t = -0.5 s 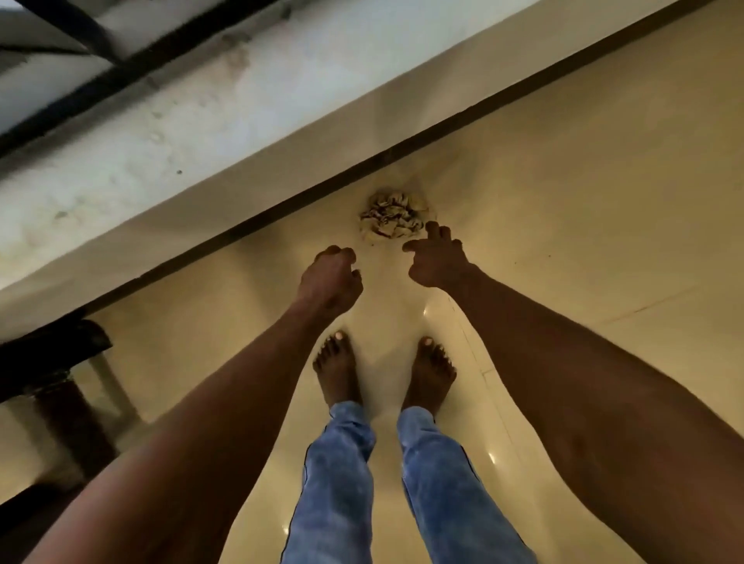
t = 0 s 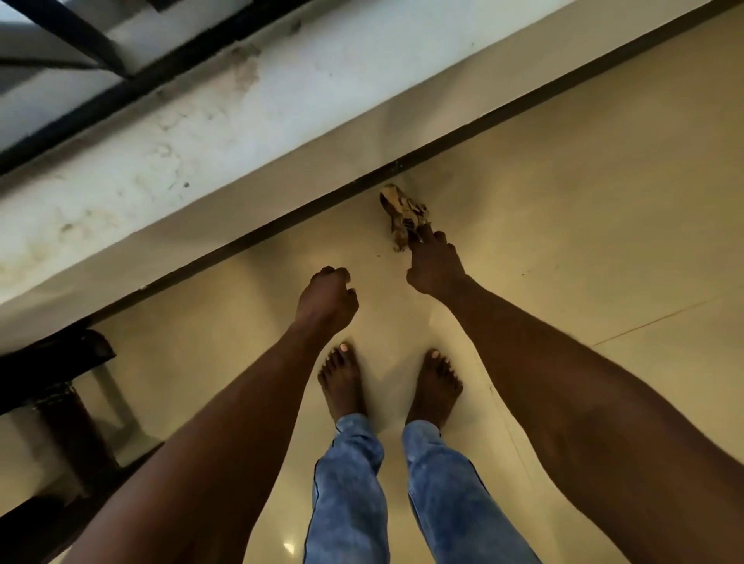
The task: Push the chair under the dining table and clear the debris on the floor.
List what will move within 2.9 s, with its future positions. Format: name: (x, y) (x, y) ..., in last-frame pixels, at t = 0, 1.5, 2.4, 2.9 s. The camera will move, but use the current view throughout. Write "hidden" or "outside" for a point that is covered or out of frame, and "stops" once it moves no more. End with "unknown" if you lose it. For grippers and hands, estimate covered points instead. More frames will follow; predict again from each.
crumpled brown paper: (405, 215) hidden hidden outside

